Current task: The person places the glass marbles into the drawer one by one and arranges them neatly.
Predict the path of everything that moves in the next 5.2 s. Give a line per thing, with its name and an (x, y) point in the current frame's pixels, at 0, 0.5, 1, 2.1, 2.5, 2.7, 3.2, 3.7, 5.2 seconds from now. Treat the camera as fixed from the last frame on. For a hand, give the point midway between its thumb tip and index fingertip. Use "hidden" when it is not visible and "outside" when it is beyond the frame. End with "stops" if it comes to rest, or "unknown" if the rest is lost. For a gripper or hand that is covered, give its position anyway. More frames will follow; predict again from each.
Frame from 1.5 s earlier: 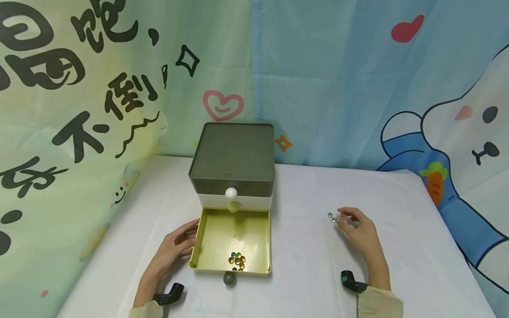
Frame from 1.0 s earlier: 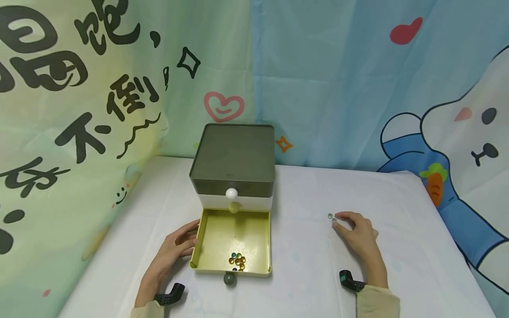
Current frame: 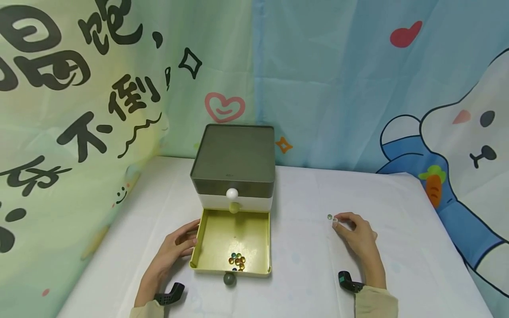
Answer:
clear glass marble: (335, 221) (326, 217) (312, 216) (268, 221) (253, 225) (249, 226) (243, 228) (242, 232) (246, 244)
right hand: (339, 218) (329, 214) (316, 215) (273, 221) (258, 226) (254, 226) (247, 228) stops

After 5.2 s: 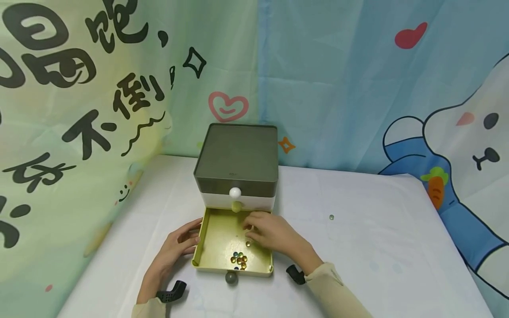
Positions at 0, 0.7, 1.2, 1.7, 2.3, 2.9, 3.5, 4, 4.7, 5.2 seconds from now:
clear glass marble: (332, 216) (332, 216) (332, 216) (332, 216) (332, 216) (331, 217) (331, 217) (322, 218) (292, 217) (268, 223)
right hand: (252, 230) (276, 227) (304, 219) (330, 214) (337, 212) (334, 215) (333, 216) (326, 218) (295, 218) (272, 223)

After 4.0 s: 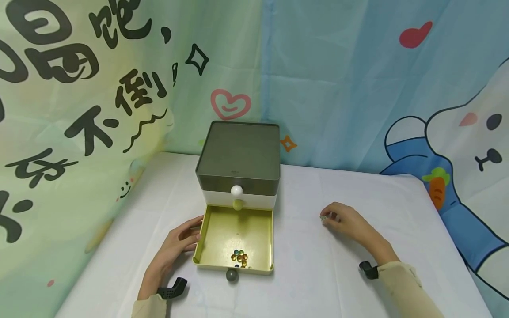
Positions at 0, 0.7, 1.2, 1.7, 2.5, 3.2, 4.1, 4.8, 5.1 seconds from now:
clear glass marble: (323, 217) (293, 215) (270, 221) (247, 226) (224, 232) (221, 233) hidden hidden hidden
right hand: (326, 217) (296, 217) (273, 222) (252, 226) (231, 232) (229, 233) (226, 225) (227, 229) (227, 230)

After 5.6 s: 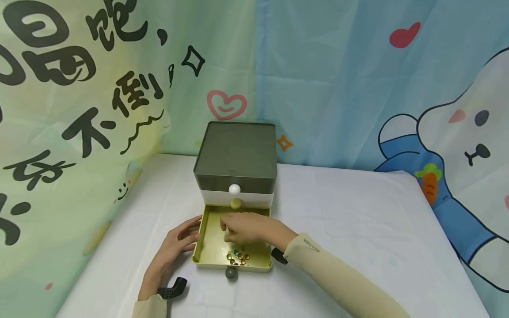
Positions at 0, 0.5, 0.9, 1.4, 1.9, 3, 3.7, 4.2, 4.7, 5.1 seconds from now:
left hand: (210, 224) (210, 223) (210, 223) (211, 223) (210, 214) (209, 172) (214, 171) stops
right hand: (232, 232) (234, 239) (235, 244) (239, 251) (238, 269) (246, 280) (242, 272) (236, 271) (236, 262) (236, 251)

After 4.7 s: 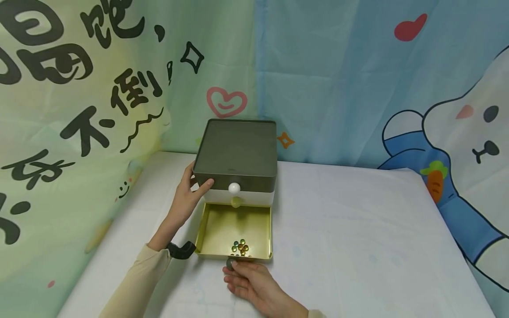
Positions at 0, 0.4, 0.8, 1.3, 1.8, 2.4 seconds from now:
yellow-green drawer with dark knob: (235, 232) (234, 228) (235, 223) (237, 217) (238, 212) (238, 209)
right hand: (236, 261) (236, 250) (238, 237) (240, 225) (242, 216) (243, 211)

